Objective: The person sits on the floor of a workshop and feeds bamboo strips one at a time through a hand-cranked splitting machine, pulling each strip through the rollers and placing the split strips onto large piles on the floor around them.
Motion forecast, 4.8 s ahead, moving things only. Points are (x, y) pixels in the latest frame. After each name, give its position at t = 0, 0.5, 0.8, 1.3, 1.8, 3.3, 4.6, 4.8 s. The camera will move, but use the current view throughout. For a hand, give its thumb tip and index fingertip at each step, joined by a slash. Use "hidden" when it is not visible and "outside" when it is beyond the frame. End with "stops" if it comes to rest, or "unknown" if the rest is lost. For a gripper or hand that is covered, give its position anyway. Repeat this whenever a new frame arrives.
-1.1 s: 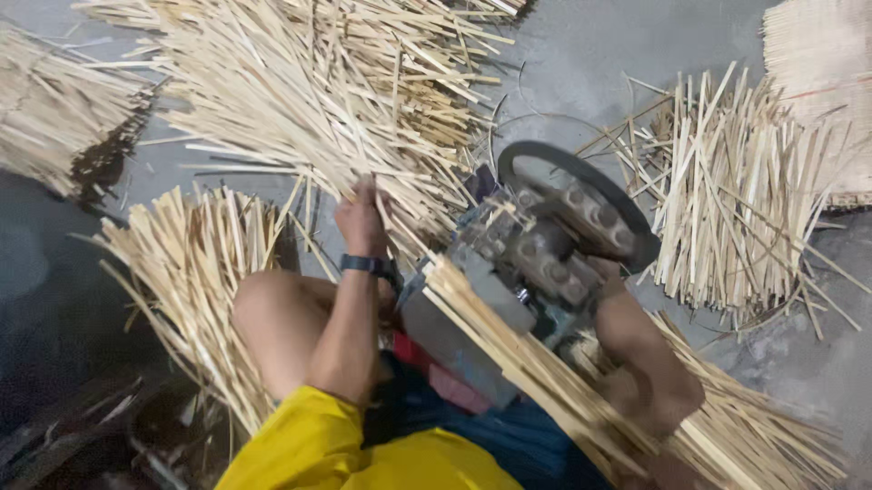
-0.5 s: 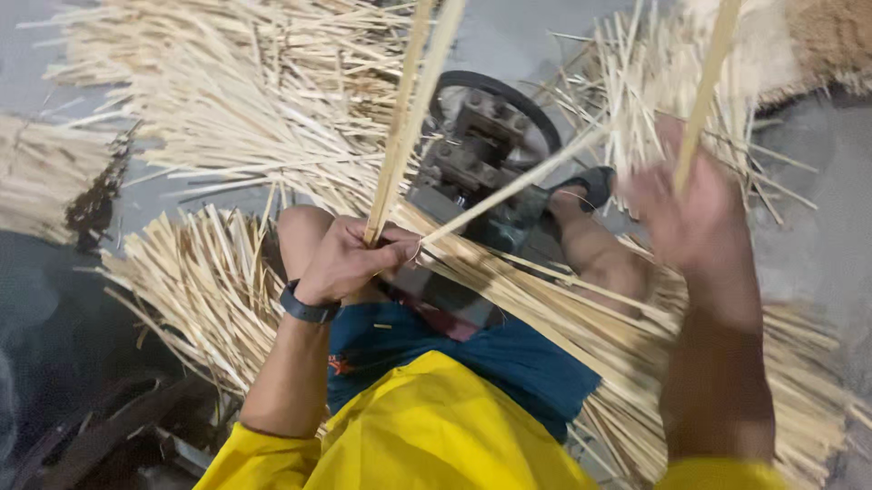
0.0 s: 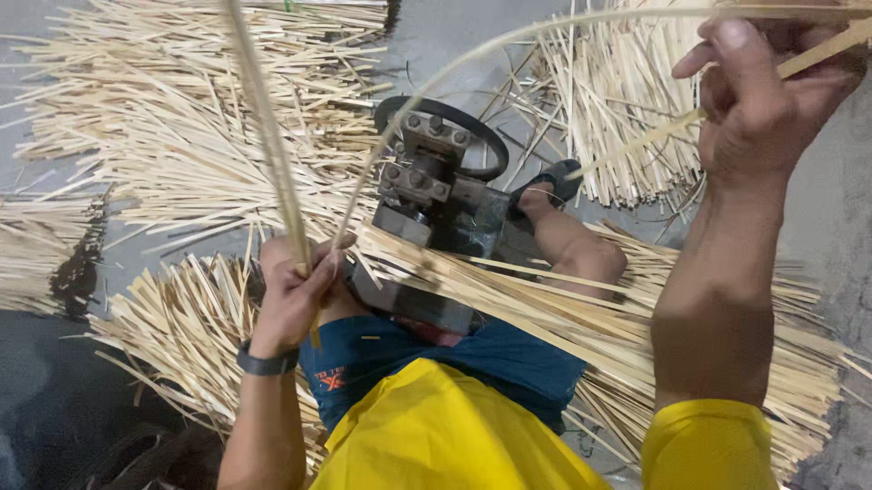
bunch of split bamboo strips: (272, 150) (187, 223) (285, 151) (184, 179) (197, 223) (200, 255) (199, 368) hidden
flat bamboo strip: (722, 106) (591, 195) (609, 223) (567, 160) (546, 283) hidden hidden hidden
left hand: (334, 260)/(346, 252) (242, 212)/(257, 203) (360, 223)/(370, 207) (241, 208)/(261, 227) (197, 212)/(222, 222) (256, 297)/(282, 286) (268, 391)/(220, 408) (270, 347)/(219, 360)
right hand: (738, 41)/(742, 38) (629, 196)/(634, 204) (533, 228)/(534, 230) (637, 163)/(638, 164) (558, 282)/(560, 280) unknown

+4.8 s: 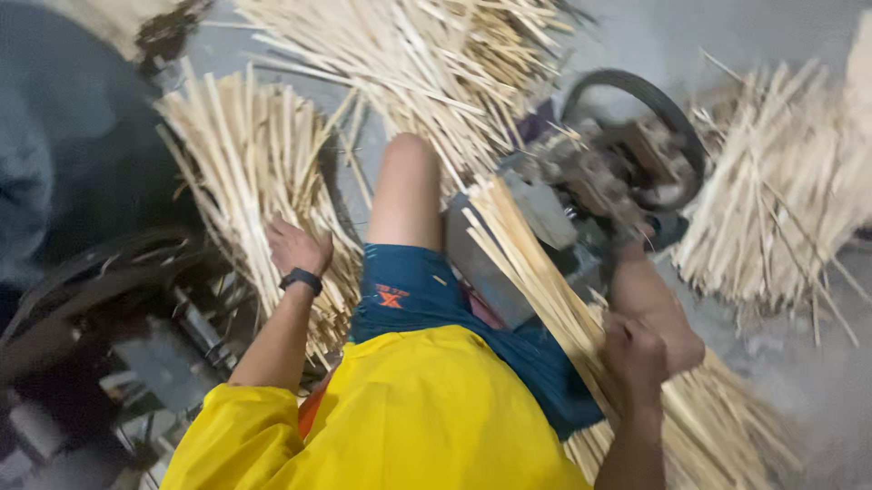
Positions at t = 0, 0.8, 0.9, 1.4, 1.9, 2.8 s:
flat bamboo strip: hidden (658, 338) (662, 334) (648, 313) (613, 266) (451, 106)
left hand: (323, 230)/(272, 214) (485, 212)/(483, 201) (480, 211)/(475, 202) (490, 127)/(485, 132) (504, 112)/(511, 115) (427, 43)/(440, 58)
right hand: (605, 320)/(612, 312) (687, 364)/(692, 374) (694, 362)/(700, 374) (639, 297)/(640, 292) (643, 312)/(645, 310) (669, 372)/(676, 370)

